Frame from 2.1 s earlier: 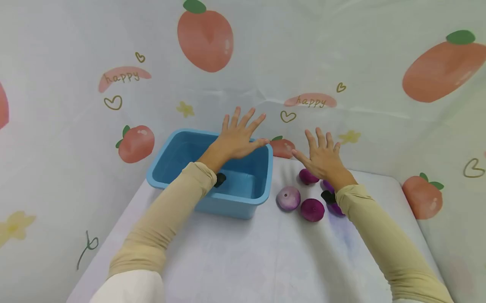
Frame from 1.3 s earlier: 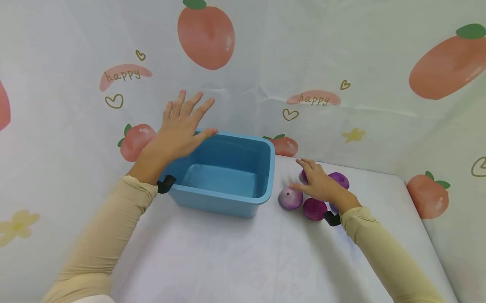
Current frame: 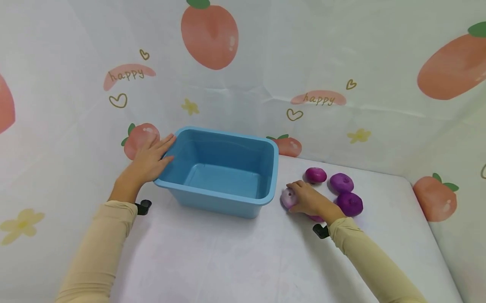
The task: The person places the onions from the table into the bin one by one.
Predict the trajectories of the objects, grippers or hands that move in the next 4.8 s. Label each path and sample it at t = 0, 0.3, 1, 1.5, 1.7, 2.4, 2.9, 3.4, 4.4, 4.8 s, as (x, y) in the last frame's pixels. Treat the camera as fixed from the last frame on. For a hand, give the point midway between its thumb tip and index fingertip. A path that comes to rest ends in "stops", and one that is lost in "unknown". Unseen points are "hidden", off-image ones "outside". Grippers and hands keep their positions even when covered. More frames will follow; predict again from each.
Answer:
purple onion with a whitish side: (290, 199) (290, 197) (301, 168) (281, 145) (268, 139) (228, 136) (203, 146) (195, 152) (201, 167) (203, 174)
right hand: (287, 200) (287, 199) (297, 169) (277, 145) (265, 138) (226, 135) (201, 145) (194, 153) (199, 169) (200, 170)

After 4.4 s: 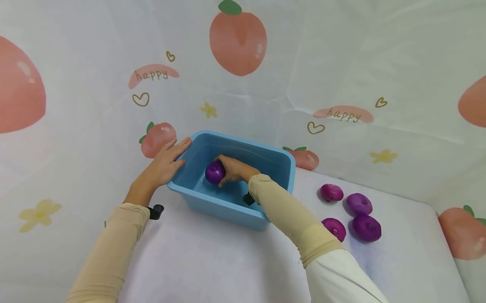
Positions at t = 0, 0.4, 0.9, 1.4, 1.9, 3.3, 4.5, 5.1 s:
magenta onion: (334, 230) (334, 230) (334, 230) (334, 230) (334, 230) (334, 230) (337, 232) (344, 203)
right hand: (213, 174) (214, 174) (212, 171) (214, 152) (254, 140) (332, 214) (326, 227) (335, 199)

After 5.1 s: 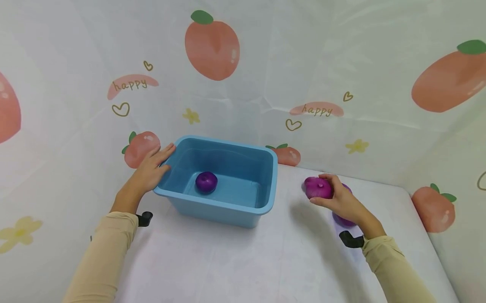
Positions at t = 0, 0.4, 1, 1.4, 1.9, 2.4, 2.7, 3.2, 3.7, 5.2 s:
magenta onion: (320, 189) (309, 172) (264, 147) (230, 142) (205, 151) (188, 165) (187, 179) (188, 190) stops
right hand: (316, 189) (305, 169) (263, 143) (228, 137) (202, 147) (183, 162) (183, 177) (184, 189) (184, 187) (234, 137)

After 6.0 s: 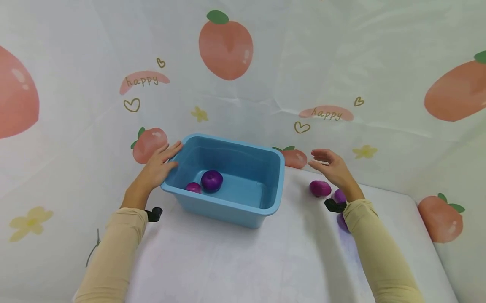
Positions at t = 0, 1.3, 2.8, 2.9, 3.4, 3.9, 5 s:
magenta onion: (320, 189) (316, 189) (269, 136) (262, 135) (228, 152) (212, 167) (222, 196)
right hand: (310, 157) (310, 188) (263, 133) (256, 133) (222, 149) (207, 167) (216, 190)

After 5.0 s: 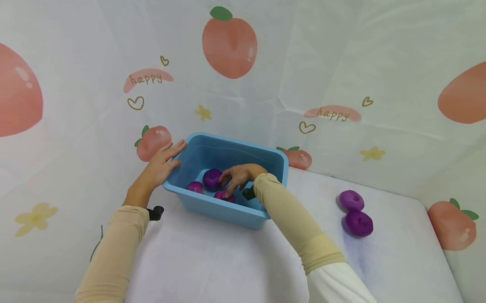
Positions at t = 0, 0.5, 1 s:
right hand: (219, 190) (213, 177) (230, 151)

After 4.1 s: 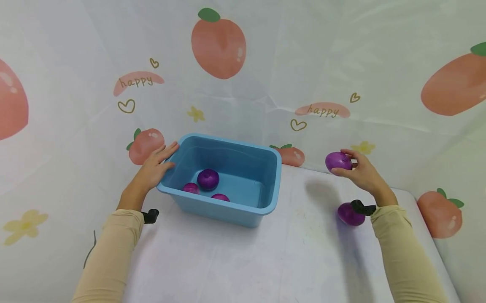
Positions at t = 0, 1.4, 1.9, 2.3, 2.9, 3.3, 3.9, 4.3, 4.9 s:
light purple onion: (339, 162) (232, 134) (217, 152) (212, 156) (226, 175) (229, 185) stops
right hand: (336, 160) (230, 131) (213, 149) (207, 153) (221, 172) (220, 172) (218, 171) (217, 153) (281, 152)

